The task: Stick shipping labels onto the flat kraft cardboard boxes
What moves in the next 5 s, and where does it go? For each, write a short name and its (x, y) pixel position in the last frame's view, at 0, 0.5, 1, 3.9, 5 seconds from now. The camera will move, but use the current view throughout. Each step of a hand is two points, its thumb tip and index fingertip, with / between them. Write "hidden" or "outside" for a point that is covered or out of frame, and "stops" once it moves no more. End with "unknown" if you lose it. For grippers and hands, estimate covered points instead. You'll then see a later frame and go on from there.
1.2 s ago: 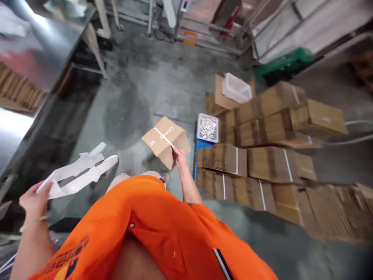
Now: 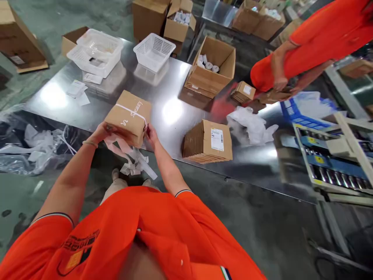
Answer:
strip of shipping labels: (119, 146) (104, 133) (107, 131) hidden (96, 144)
white plastic strap: (131, 111) (132, 111) (129, 108) (50, 136) (64, 140)
left hand: (119, 127)/(113, 124) (108, 117)/(111, 120) (119, 117)/(119, 117) unknown
right hand: (147, 117)/(147, 126) (145, 128)/(147, 129) (123, 104)/(128, 102) (54, 140)/(55, 143) (97, 132)/(101, 133)

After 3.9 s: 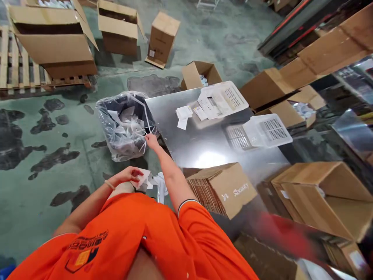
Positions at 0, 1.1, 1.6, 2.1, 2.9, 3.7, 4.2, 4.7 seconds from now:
strip of shipping labels: hidden (187, 190) (199, 194) (205, 196) (195, 200) (197, 195) (208, 209) (186, 199)
white plastic strap: (146, 132) (150, 142) stops
flat kraft box: (234, 189) (234, 189) (234, 189) (234, 189) (234, 189) (234, 187) (243, 227) (240, 228)
white shipping label: hidden hidden hidden (217, 199) (231, 183) (239, 189) (248, 231) (248, 233)
right hand: (145, 137)/(143, 139) (196, 181)/(195, 182) (202, 199)/(205, 196) (210, 197)/(208, 201) (243, 180)/(247, 181) (234, 201)/(232, 201) (256, 244)/(254, 246) (188, 199)/(192, 193)

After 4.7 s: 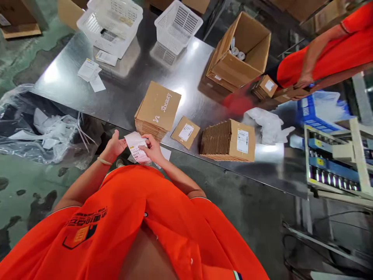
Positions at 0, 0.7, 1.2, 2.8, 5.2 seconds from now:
strip of shipping labels: (137, 148) (146, 137) (143, 143) (138, 149) (138, 148)
white shipping label: hidden (148, 132) (160, 105) (184, 131) hidden
left hand: (127, 126)/(131, 128) (151, 144)/(149, 140) (144, 143)/(141, 147) (141, 142)/(138, 133) (136, 136)/(137, 134)
right hand: (137, 146)/(139, 139) (155, 126)/(155, 129) (159, 95)/(165, 86) (137, 137)/(140, 135) (139, 142)/(143, 138)

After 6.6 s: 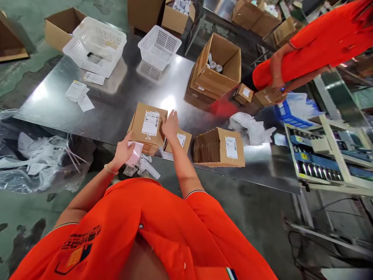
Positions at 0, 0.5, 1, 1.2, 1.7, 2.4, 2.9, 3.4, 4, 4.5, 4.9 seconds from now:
strip of shipping labels: (135, 155) (136, 157) (128, 166) (130, 166) (137, 154) (133, 154) (133, 159) (129, 164) (141, 152) (137, 166) (137, 157)
flat kraft box: (149, 124) (180, 143) (178, 143) (178, 143) (178, 143) (178, 143) hidden hidden hidden hidden hidden
flat kraft box: hidden (146, 125) (146, 125) (146, 125) (146, 125) (148, 126) (180, 142) stops
white shipping label: (150, 123) (180, 142) (178, 143) (178, 143) (178, 143) (178, 143) hidden hidden hidden hidden hidden
white shipping label: hidden hidden hidden (129, 157) (147, 128) (150, 124) (182, 142) stops
white shipping label: hidden hidden hidden hidden hidden hidden hidden hidden (144, 146) (149, 127) (152, 125)
left hand: (137, 143)/(135, 132) (137, 161)/(136, 147) unknown
right hand: (159, 117)/(165, 112) (170, 146)/(175, 141) (129, 161)/(131, 154) (130, 158)/(132, 156) (155, 119)/(154, 121) (161, 121)/(165, 117) (173, 145)/(176, 142) (129, 159)/(131, 156) (150, 136)/(149, 139) (145, 117)/(151, 107) (165, 125)/(168, 122)

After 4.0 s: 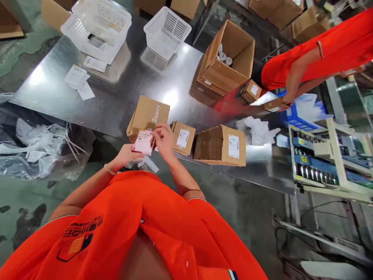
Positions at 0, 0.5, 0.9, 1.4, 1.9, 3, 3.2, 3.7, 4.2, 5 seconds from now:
strip of shipping labels: (142, 145) (137, 159) (137, 150) (135, 150) (129, 156) (129, 155) (133, 143) (133, 150) (129, 156) (132, 155)
flat kraft box: (150, 117) (150, 117) (153, 118) (184, 139) (184, 139) (184, 139) (184, 139) hidden hidden hidden
flat kraft box: hidden hidden hidden (149, 119) (149, 119) (149, 119) (149, 119) (186, 128) (182, 137) (182, 137)
white shipping label: (145, 140) (150, 120) (154, 118) (184, 139) (184, 139) (184, 139) (184, 139) hidden hidden hidden
white shipping label: hidden hidden hidden hidden (125, 151) (153, 115) (151, 118) (186, 128) (182, 137) (182, 137)
left hand: (147, 155)/(145, 149) (137, 153)/(137, 156) (140, 140)/(138, 129) (134, 152)/(131, 140) (132, 155)/(129, 145) (130, 147)/(131, 146) (133, 140)/(131, 129) (136, 152)/(135, 147) (114, 136)/(114, 137) (135, 157)/(131, 147)
right hand: (151, 130)/(151, 133) (147, 110)/(154, 99) (168, 119)/(170, 116) (147, 153)/(149, 150) (128, 149)/(132, 147) (136, 114)/(145, 104) (158, 112)/(165, 108) (191, 133)/(195, 132) (132, 155)/(133, 147) (133, 151)/(132, 149)

